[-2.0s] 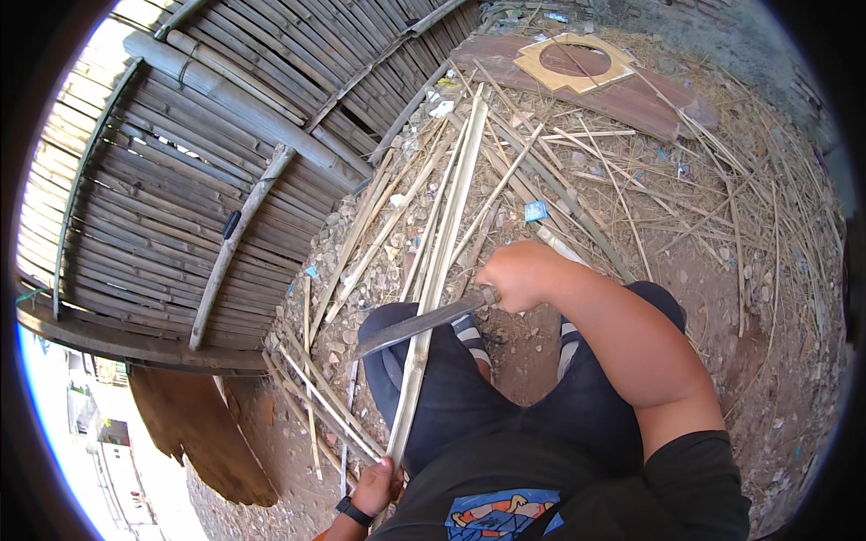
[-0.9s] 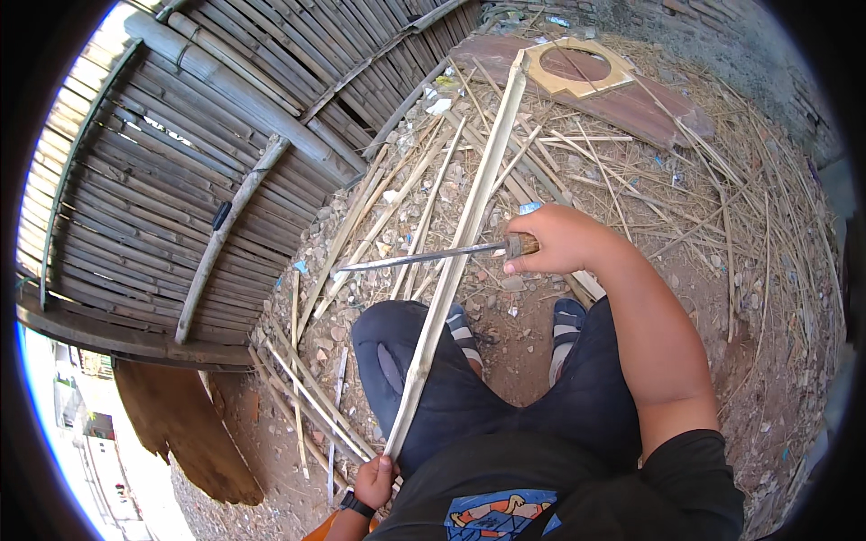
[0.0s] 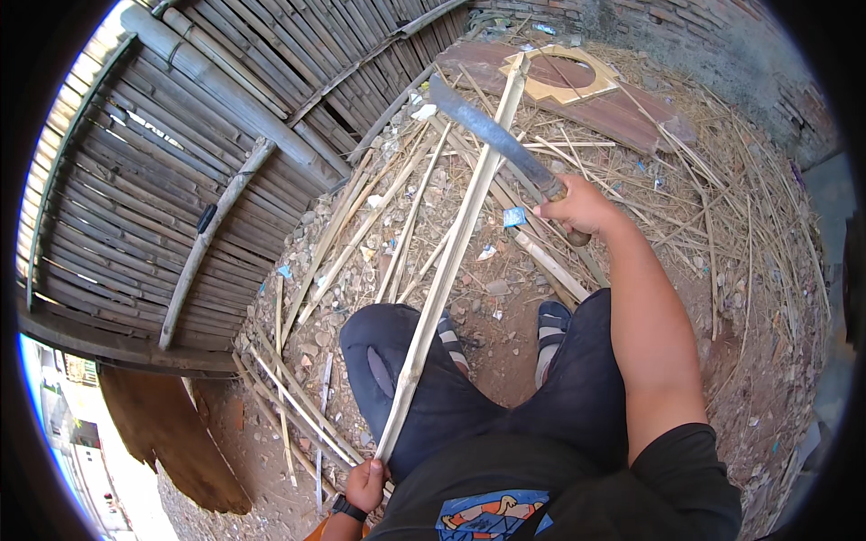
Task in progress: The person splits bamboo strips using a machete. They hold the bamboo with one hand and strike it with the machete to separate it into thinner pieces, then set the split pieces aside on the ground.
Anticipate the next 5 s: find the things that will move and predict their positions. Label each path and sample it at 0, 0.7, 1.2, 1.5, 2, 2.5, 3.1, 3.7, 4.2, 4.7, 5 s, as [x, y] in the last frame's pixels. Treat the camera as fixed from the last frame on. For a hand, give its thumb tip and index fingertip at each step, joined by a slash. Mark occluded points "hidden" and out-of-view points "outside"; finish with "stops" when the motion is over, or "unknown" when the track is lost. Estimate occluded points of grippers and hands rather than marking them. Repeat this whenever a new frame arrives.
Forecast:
machete: [506, 145] [470, 182] [501, 153] [463, 177] [470, 200] [456, 205] [453, 232] [459, 208] [455, 221] [451, 230] [475, 202]
pale split bamboo strip: [455, 254] [433, 250] [439, 245] [434, 250] [428, 259] [426, 257] [425, 262] [424, 260] [421, 257] [416, 263] [429, 264]
right hand: [537, 215]/[539, 198] [523, 233]/[524, 205] [518, 231]/[519, 210] [505, 244]/[502, 222] [519, 250]/[516, 229] [512, 247]/[516, 232] [513, 263]/[511, 239] [514, 258]/[511, 234] [512, 266]/[512, 243] [515, 273]/[514, 248] [516, 261]/[520, 242]

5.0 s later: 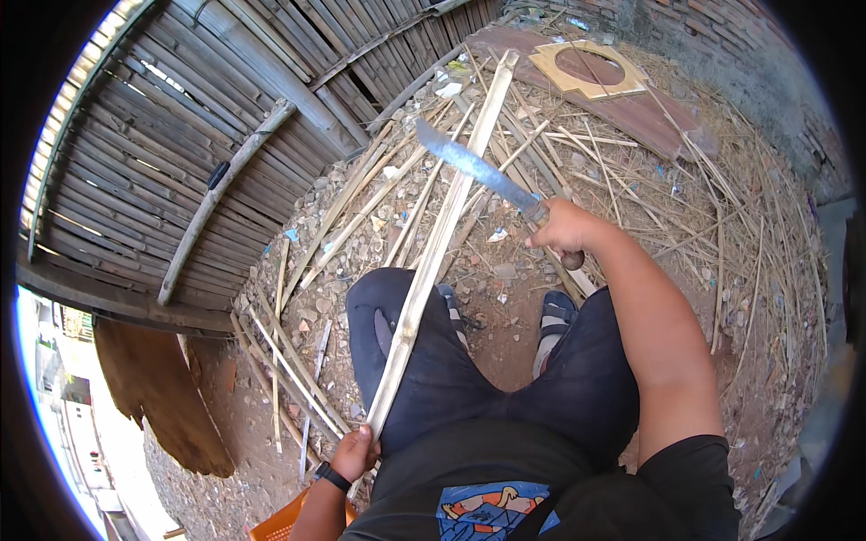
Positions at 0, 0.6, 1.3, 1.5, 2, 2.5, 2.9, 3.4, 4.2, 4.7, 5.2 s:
machete: [494, 180] [467, 226] [496, 159] [444, 255] [445, 264] [465, 197] [488, 164] [474, 170] [597, 130] [640, 94] [654, 128]
pale split bamboo strip: [440, 238] [435, 241] [451, 228] [436, 238] [440, 236] [443, 174] [448, 170] [439, 154] [451, 239] [322, 211] [308, 357]
left hand: [361, 425]/[375, 453] [358, 428]/[374, 457] [362, 428]/[376, 456] [360, 428]/[375, 459] [361, 434]/[376, 461] [355, 374]/[372, 407] [356, 361]/[372, 396] [357, 343]/[374, 378] [308, 433]/[321, 459] [280, 394]/[291, 411] [335, 456]/[354, 468]
right hand: [529, 243]/[535, 226] [520, 277]/[526, 260] [523, 241]/[531, 234] [511, 296]/[519, 278] [512, 291]/[511, 272] [518, 256]/[522, 235] [525, 240]/[531, 227] [522, 235]/[531, 218] [593, 163]/[603, 148] [623, 152]/[635, 154] [623, 154]/[633, 164]

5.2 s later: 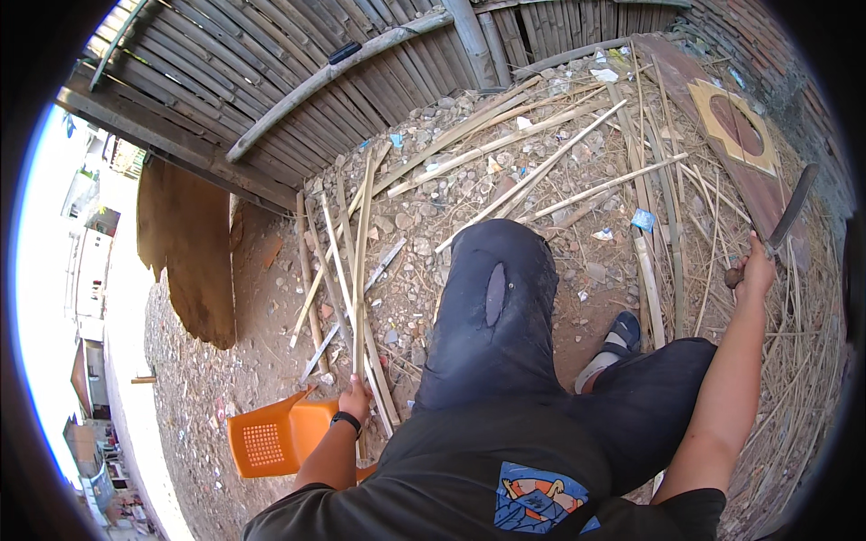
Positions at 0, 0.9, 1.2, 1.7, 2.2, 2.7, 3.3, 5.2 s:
machete: [783, 226] [778, 225] [777, 234] [759, 211] [752, 211] [721, 196] [708, 197] [636, 69]
pale split bamboo strip: [361, 264] [328, 264] [328, 264] [328, 264] [328, 264] [328, 264] [328, 264] hidden
tan bamboo strip with nodes: [490, 147] [490, 147] [490, 147] [490, 147] [490, 147] [504, 140] [505, 145] [558, 44]
left hand: [352, 376]/[363, 393] [426, 326]/[417, 334] [459, 268]/[448, 264] [458, 249]/[450, 244] [436, 212]/[419, 200] [416, 196]/[410, 188] [420, 218]/[412, 212] unknown
right hand: [750, 230]/[753, 244] [754, 234]/[756, 249] [759, 233]/[758, 250] [743, 217]/[743, 232] [733, 220]/[735, 235] [705, 215]/[710, 229] [693, 217]/[700, 230] [595, 158]/[612, 147]

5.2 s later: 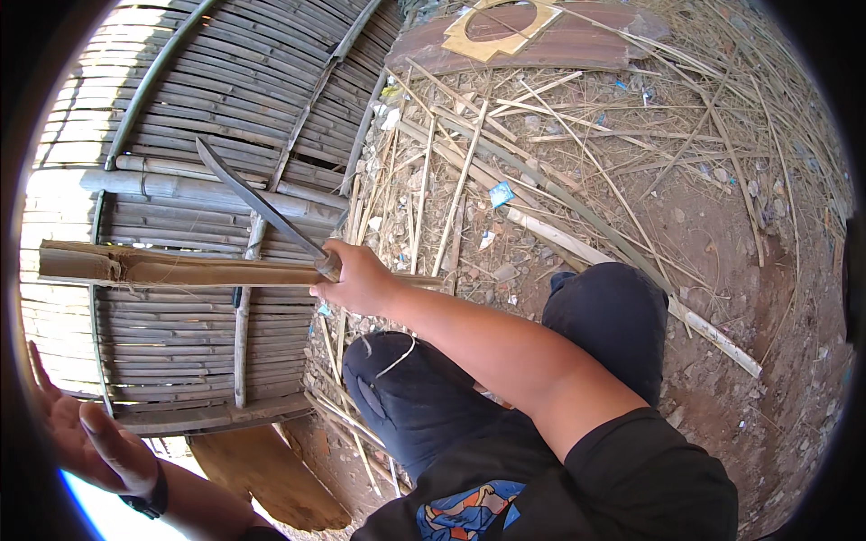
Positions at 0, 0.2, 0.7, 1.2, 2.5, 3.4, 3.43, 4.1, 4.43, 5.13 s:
machete: [273, 216] [254, 226] [300, 171] [413, 133] [384, 265] [347, 281] [343, 282] [440, 278] [380, 266] [435, 277]
tan bamboo strip with nodes: [237, 272] [202, 279] [253, 216] [243, 264] [283, 298] [292, 296] [293, 296] [298, 287] [301, 286] [305, 300]
right hand: [314, 294]/[324, 265] [306, 305]/[312, 267] [323, 267]/[332, 238] [411, 188]/[430, 182] [400, 303]/[414, 291] [394, 319]/[398, 303] [395, 321]/[399, 304] [448, 313]/[457, 302] [414, 311]/[420, 299] [457, 319]/[465, 306]

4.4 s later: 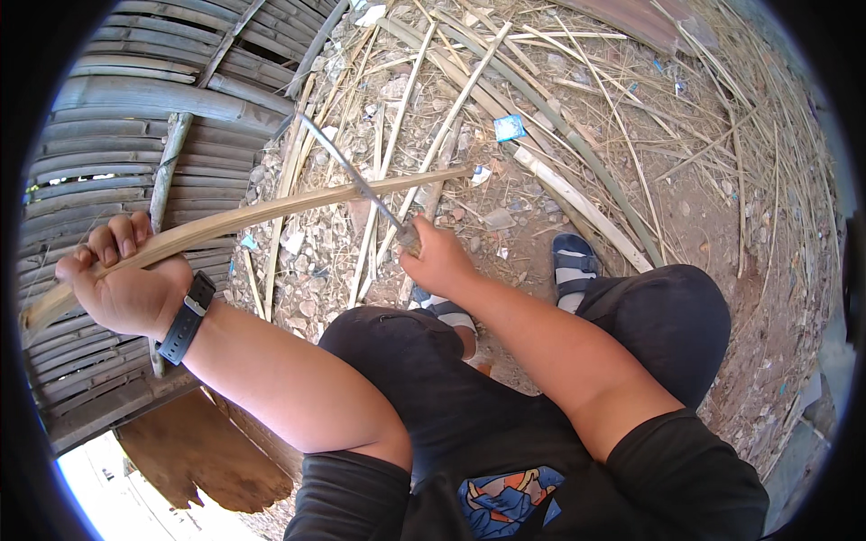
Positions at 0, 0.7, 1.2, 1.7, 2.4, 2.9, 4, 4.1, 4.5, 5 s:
machete: [364, 187] [427, 210] [434, 214] [432, 201] [423, 213] [441, 225] [331, 209] [330, 222] [439, 226] [434, 215]
tan bamboo strip with nodes: [250, 214] [258, 238] [268, 245] [268, 246] [254, 246] [255, 246] stops
left hand: [59, 269]/[94, 262] [57, 307]/[84, 309] [79, 310]/[99, 314] [82, 333]/[102, 333] [85, 326]/[99, 330] [82, 322]/[99, 328] [81, 313]/[98, 323] stops
right hand: [409, 257]/[415, 240] [451, 268]/[459, 252] [459, 264]/[466, 249] [451, 263]/[458, 247] [437, 260]/[445, 246] [457, 263]/[469, 251] [385, 270]/[390, 251] [398, 271]/[401, 250] [443, 264]/[454, 260] [446, 268]/[455, 255]

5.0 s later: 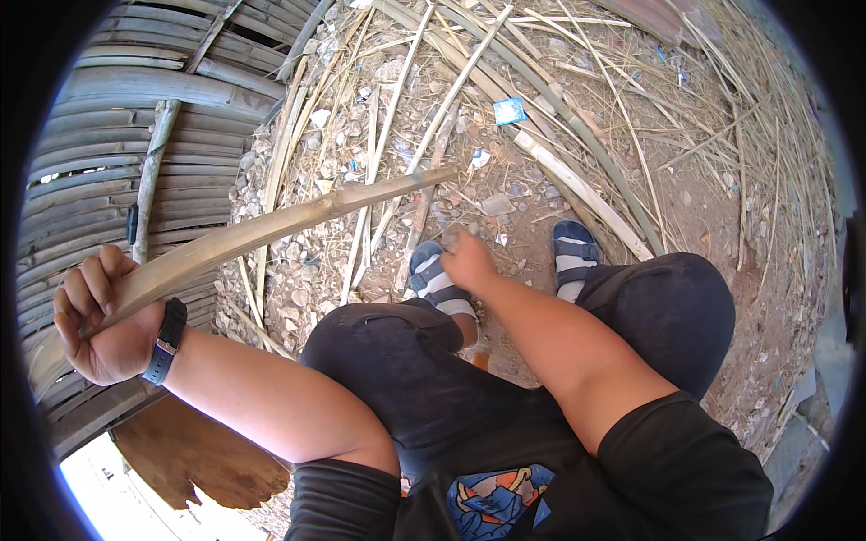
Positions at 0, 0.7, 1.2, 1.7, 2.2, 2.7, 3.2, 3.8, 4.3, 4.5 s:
machete: [430, 200] [450, 25] [551, 11] [572, 28] [429, 70] outside outside [569, 12] [584, 21] outside
tan bamboo strip with nodes: [249, 234] [199, 212] [225, 208] [250, 211] [238, 198] [247, 179] [266, 126] [236, 199] [246, 199] [232, 197]
left hand: [64, 324]/[82, 333] [110, 484]/[124, 467] [125, 504]/[136, 484] [118, 501]/[131, 484] [121, 506]/[134, 487] [128, 509]/[140, 491] [143, 531]/[152, 520] [116, 490]/[132, 473] [129, 509]/[141, 492] [131, 512]/[142, 493]
right hand: [443, 255]/[452, 241] [495, 109]/[504, 90] [605, 89]/[607, 63] [608, 98]/[608, 78] [553, 88]/[548, 62] [606, 79]/[613, 64] [587, 63]/[595, 51] [604, 91]/[606, 66] [598, 89]/[598, 83] [593, 78]/[599, 51]

